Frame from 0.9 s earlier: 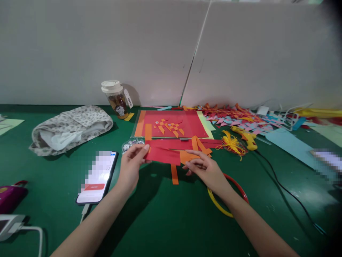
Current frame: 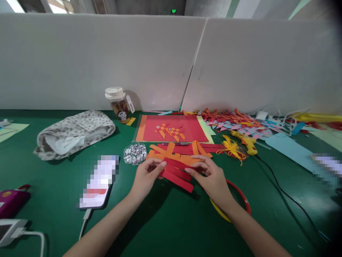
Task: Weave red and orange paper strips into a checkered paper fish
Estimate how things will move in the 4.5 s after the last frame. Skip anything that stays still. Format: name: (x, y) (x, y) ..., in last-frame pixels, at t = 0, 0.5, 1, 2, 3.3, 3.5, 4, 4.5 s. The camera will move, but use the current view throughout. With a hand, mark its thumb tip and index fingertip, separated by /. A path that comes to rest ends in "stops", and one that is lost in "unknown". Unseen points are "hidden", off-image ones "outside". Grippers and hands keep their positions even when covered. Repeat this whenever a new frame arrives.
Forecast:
red and orange woven paper strips: (176, 172) (176, 175) (185, 192) (180, 185) (179, 176) stops
left hand: (166, 163)/(164, 166) (166, 162)/(165, 163) (178, 178)/(177, 178) (169, 169)/(169, 174) (165, 163)/(165, 170) (165, 162)/(163, 171) (165, 161)/(163, 169) (175, 173)/(168, 165)
right hand: (187, 167)/(191, 158) (187, 169)/(188, 165) (183, 173)/(186, 178) (181, 175)/(179, 175) (186, 168)/(187, 168) (186, 167)/(188, 168) (185, 169)/(188, 170) (187, 167)/(190, 167)

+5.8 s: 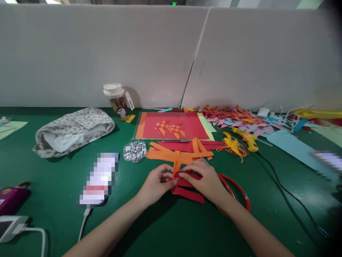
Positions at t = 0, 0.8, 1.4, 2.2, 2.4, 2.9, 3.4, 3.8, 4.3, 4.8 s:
red and orange woven paper strips: (186, 188) (180, 174) (178, 168) (179, 167) (179, 167) (181, 176) (186, 190) (191, 185) (192, 188) (187, 187)
left hand: (179, 183)/(173, 174) (170, 164)/(165, 165) (167, 161)/(161, 161) (167, 161)/(164, 161) (167, 161)/(163, 161) (171, 167)/(167, 168) (179, 181)/(179, 185) (180, 187)/(180, 176) (181, 189)/(181, 188) (180, 188)/(177, 182)
right hand: (181, 173)/(182, 174) (185, 172)/(186, 156) (185, 172)/(187, 154) (187, 174)/(186, 151) (188, 175)/(186, 151) (202, 176)/(190, 151) (184, 173)/(184, 174) (189, 167)/(189, 169) (187, 167)/(189, 169) (182, 175)/(183, 165)

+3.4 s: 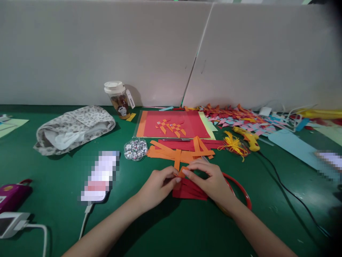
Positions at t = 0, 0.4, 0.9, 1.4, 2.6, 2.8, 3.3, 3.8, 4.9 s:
red and orange woven paper strips: (187, 188) (192, 183) (193, 186) (188, 186) (178, 175) (180, 186) (180, 192) (184, 195) (183, 193)
left hand: (180, 179)/(180, 183) (181, 185)/(181, 175) (182, 188)/(182, 187) (181, 186)/(178, 180) (171, 164)/(165, 168) (174, 172)/(169, 177) (169, 177)/(169, 176) (178, 191)/(181, 185) (175, 199)/(180, 179)
right hand: (185, 171)/(185, 173) (190, 165)/(191, 167) (189, 166)/(190, 168) (183, 173)/(184, 163) (186, 170)/(183, 153) (192, 163)/(188, 150) (187, 165)/(185, 158) (186, 173)/(175, 162) (182, 177)/(183, 172)

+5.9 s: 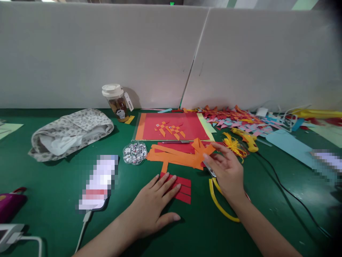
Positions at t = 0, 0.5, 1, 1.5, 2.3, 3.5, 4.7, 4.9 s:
red and orange woven paper strips: (180, 188) (168, 177) (168, 177) (167, 179) (167, 178) (170, 181) (173, 183) (177, 188)
folded orange paper strip: (203, 151) (184, 183) (181, 180) (179, 176) (195, 168) stops
left hand: (179, 221)/(182, 186) (178, 196)/(177, 184) (171, 186)/(171, 188) (164, 179)/(160, 168) (157, 178)/(159, 168) (161, 179)/(161, 162) (163, 182)/(165, 174) (166, 185)/(164, 184)
right hand: (206, 156)/(210, 145) (185, 174)/(187, 158) (187, 178)/(183, 166) (189, 172)/(187, 172) (178, 188)/(172, 181) (181, 196)/(173, 190) (185, 177)/(183, 183) (186, 170)/(184, 172)

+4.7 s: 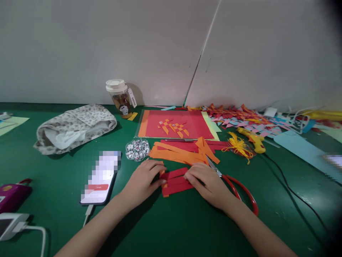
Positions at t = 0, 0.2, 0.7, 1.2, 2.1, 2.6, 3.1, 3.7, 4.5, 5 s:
red and orange woven paper strips: (176, 181) (180, 186) (179, 186) (180, 186) (180, 186) (179, 186) (180, 186) (177, 189) (175, 183) (175, 183)
left hand: (165, 179)/(167, 172) (168, 183)/(167, 182) (176, 201)/(163, 190) (176, 202)/(163, 190) (176, 203)/(167, 181) (176, 202)/(167, 183) (177, 203)/(167, 182) (177, 203)/(166, 183) (171, 197)/(163, 179) (174, 191)/(170, 182)
right hand: (188, 176)/(186, 181) (189, 169)/(188, 170) (184, 171)/(186, 168) (185, 162)/(188, 166) (183, 164)/(185, 166) (183, 162)/(185, 167) (213, 157)/(212, 159) (179, 175)/(181, 175) (186, 171)/(184, 173) (179, 177)/(179, 169)

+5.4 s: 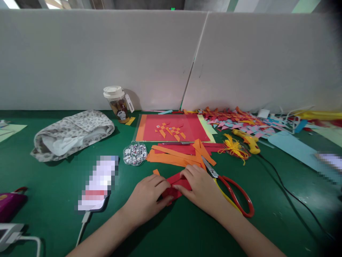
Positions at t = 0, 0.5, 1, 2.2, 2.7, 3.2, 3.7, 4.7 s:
folded orange paper strip: (200, 173) (200, 173) (200, 173) (200, 173) (200, 173) (219, 159) (227, 157) (227, 157)
left hand: (171, 195)/(171, 191) (163, 182)/(167, 173) (169, 194)/(165, 169) (172, 199)/(162, 169) (172, 200)/(167, 172) (169, 194)/(174, 176) (167, 191)/(169, 182) (165, 192)/(168, 184)
right hand: (176, 185)/(183, 181) (190, 170)/(188, 168) (175, 195)/(166, 188) (180, 202)/(166, 194) (179, 199)/(170, 191) (216, 161)/(218, 158) (182, 181)/(187, 178) (183, 181)/(188, 181)

